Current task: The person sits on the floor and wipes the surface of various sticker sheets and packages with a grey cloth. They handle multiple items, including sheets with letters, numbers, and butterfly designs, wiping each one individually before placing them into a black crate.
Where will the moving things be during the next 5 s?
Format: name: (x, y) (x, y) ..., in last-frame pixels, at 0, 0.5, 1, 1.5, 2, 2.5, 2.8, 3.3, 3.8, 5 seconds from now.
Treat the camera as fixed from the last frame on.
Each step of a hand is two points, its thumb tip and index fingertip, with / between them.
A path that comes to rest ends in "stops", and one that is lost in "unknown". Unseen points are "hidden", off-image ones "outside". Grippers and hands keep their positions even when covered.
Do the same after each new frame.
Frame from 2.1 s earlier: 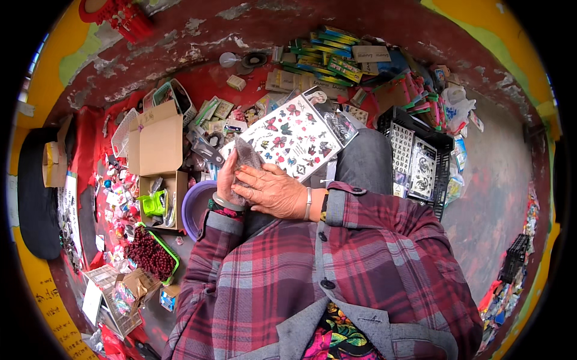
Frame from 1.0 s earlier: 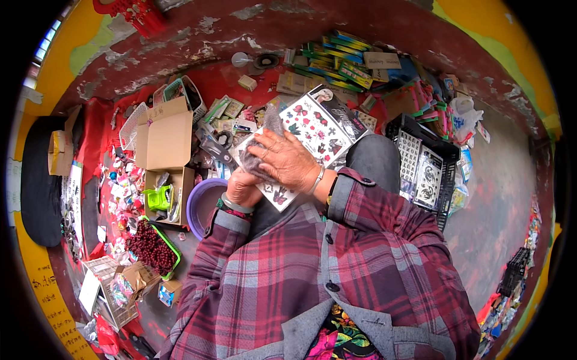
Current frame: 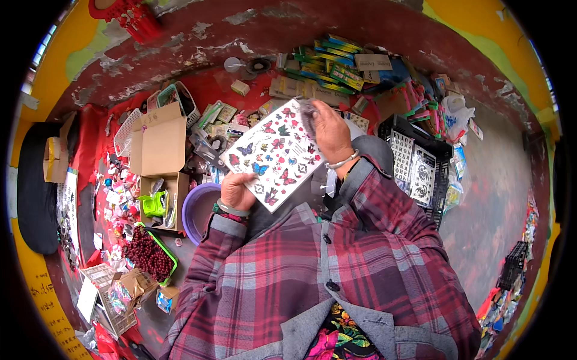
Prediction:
grey cloth: (307, 117) (274, 148) (268, 144) (269, 153) (274, 143) (332, 209) (339, 203) (450, 232) (409, 252) (424, 208)
butterfly sticker sheet: (275, 153) (279, 146) (261, 181) (252, 186) (242, 196) (216, 107) (330, 87) (470, 175) (415, 221) (416, 182)
left hand: (252, 174)/(256, 149) (237, 162)/(246, 149) (224, 181)/(231, 167) (217, 192)/(222, 176) (198, 208)/(201, 193) (187, 159)/(199, 140) (300, 110)/(319, 98) (312, 142)/(320, 141) (312, 153)/(319, 153) (300, 160)/(301, 160)
right hand: (309, 120)/(307, 109) (277, 170)/(267, 152) (276, 162)/(266, 145) (280, 161)/(270, 142) (292, 157)/(280, 143) (313, 173)/(301, 171) (338, 163)/(324, 160) (462, 224)/(461, 222) (421, 239)/(420, 236) (425, 204)/(426, 213)

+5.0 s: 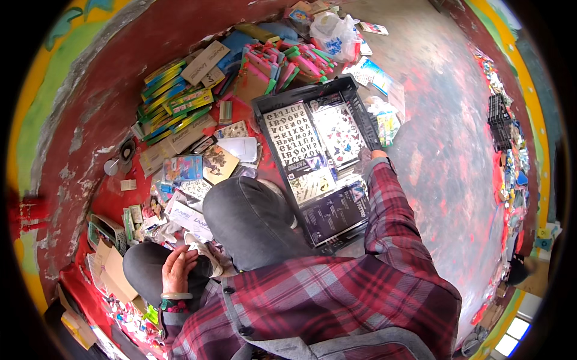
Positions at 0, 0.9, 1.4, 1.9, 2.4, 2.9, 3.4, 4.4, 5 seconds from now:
grey cloth: (363, 158) (170, 177) (169, 185) (175, 191) (178, 200) (168, 214) (168, 214) (186, 202) (214, 172)
butterfly sticker sheet: (340, 133) (330, 131) (322, 129) stops
brown Lanfei pack with yellow labels: (191, 219) (191, 219) (191, 219) (188, 215) (141, 191) (124, 207) (121, 207) (159, 183) (221, 144)
left hand: (180, 255)/(186, 247) (107, 272)/(114, 274) (197, 217)/(198, 221) (206, 219)/(198, 229) (157, 205)/(150, 199) (136, 224)/(131, 219) (110, 232)/(96, 220) (139, 216)/(143, 209) (168, 217)/(172, 210)
right hand: (361, 155)/(370, 161) (139, 144)/(134, 151) (158, 157)/(153, 165) (162, 157)/(160, 164) (154, 181)/(152, 175) (134, 184)/(145, 192) (143, 195)/(141, 188) (170, 171)/(173, 176) (206, 148)/(202, 156)

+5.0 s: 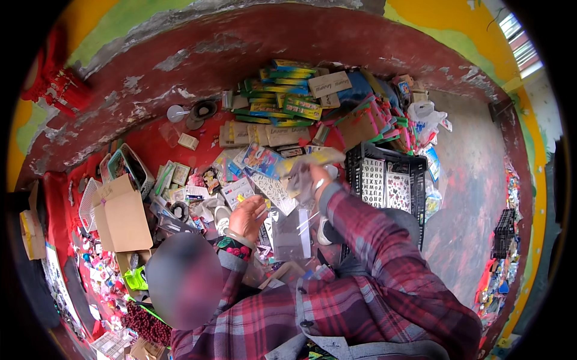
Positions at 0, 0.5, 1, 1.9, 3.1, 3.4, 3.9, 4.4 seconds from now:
grey cloth: (302, 183) (309, 156) (320, 263) (334, 218) stops
brown Lanfei pack with yellow labels: (311, 161) (333, 81) stops
brown pack with yellow labels: (237, 193) (237, 193) (237, 193) (245, 198) (296, 92) (315, 77) stops
left hand: (254, 202)/(257, 197) (250, 198)/(258, 196) (225, 217)/(227, 217) (248, 216)/(242, 216) (264, 93)/(265, 90) (248, 103)/(250, 103) (230, 218)/(233, 219) (244, 228)/(240, 226)
right hand: (306, 158)/(298, 163) (301, 129)/(294, 135) (293, 261)/(297, 255) (307, 248)/(306, 244) (305, 258)/(304, 257) (306, 255)/(304, 251) stops

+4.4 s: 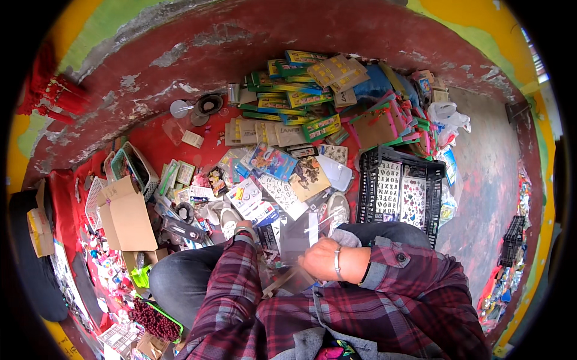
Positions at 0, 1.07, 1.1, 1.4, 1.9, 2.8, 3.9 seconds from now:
grey cloth: (345, 238) (343, 230) (343, 230) (331, 249) (336, 223) (259, 199) (274, 179)
white and blue sticker package: (252, 202) (250, 176) (252, 175) (262, 170) (281, 214) (271, 224) (274, 238)
left hand: (253, 226)/(249, 223) (245, 188)/(247, 182) (246, 186)/(247, 179) (254, 185)/(255, 170) (254, 213)/(263, 201) (223, 186)/(262, 175) (268, 224)/(282, 194)
right hand: (313, 268)/(313, 262) (313, 261)/(310, 256) (313, 260)/(310, 256) (315, 234)/(313, 228) (309, 204)/(305, 205) (268, 261)/(248, 232) (281, 215)/(269, 199)

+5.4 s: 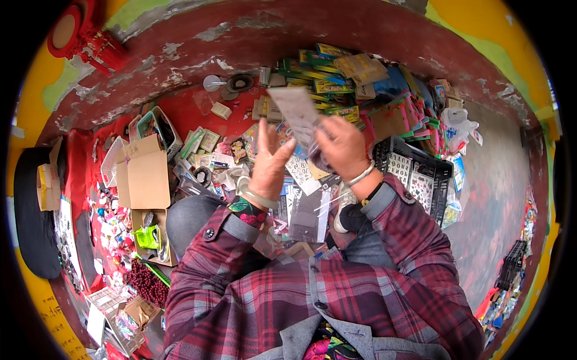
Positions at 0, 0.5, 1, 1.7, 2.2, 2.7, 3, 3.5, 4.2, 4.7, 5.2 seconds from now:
grey cloth: (319, 155) (326, 134) (310, 169) (304, 189) (325, 174) (338, 143) (369, 114) (288, 124) (315, 150) (330, 116) (290, 128)
white and blue sticker package: (299, 117) (277, 130) (292, 147) (310, 193) (308, 185) (306, 165) (294, 149) (276, 136) (276, 122) (266, 116) (263, 113)
left hand: (285, 140)/(265, 121) (271, 144)/(280, 121) (301, 177)/(311, 140) (303, 189)/(320, 179) (293, 194)/(308, 185) (290, 181)/(306, 158) (275, 139)/(292, 126) (249, 122)/(282, 109) (274, 129)/(298, 119) (266, 125)/(286, 113) (252, 124)/(281, 110)
right hand: (315, 135)/(314, 125) (330, 117)/(326, 103) (299, 138)/(293, 111) (283, 168)/(282, 161) (302, 133)/(309, 140) (343, 95)/(342, 107) (403, 87)/(375, 88) (283, 148)/(287, 114) (309, 114)/(320, 127) (340, 99)/(342, 90) (293, 139)/(288, 117)

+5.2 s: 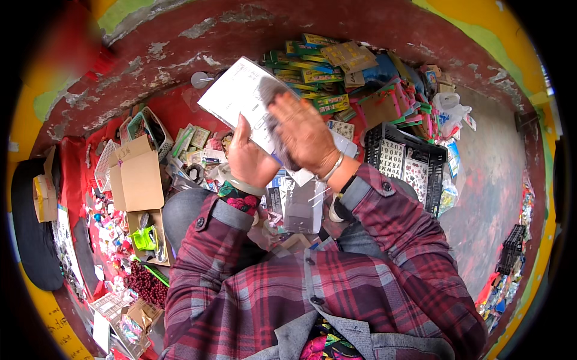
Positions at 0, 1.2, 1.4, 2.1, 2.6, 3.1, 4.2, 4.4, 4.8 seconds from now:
grey cloth: (276, 117) (323, 135) (318, 134) (335, 128) (320, 130) (308, 193) (400, 220) (404, 204) (412, 212)
white and blue sticker package: (248, 103) (300, 175) (298, 179) (307, 183) (299, 174) (230, 99) (413, 191) (415, 181) (416, 179)
left hand: (238, 116)/(266, 99) (295, 173)/(300, 167) (295, 174)/(299, 169) (299, 187)/(303, 181) (292, 173)/(296, 167) (229, 113)/(242, 101) (282, 130)/(294, 129) (281, 133)/(290, 134) (280, 137)/(288, 139)
right hand: (280, 128)/(274, 106) (322, 105)/(308, 100) (302, 136)/(302, 112) (330, 97)/(339, 98) (316, 108)/(314, 106) (296, 150)/(294, 154) (412, 212)/(411, 212) (416, 198)/(416, 202) (421, 202)/(419, 203)

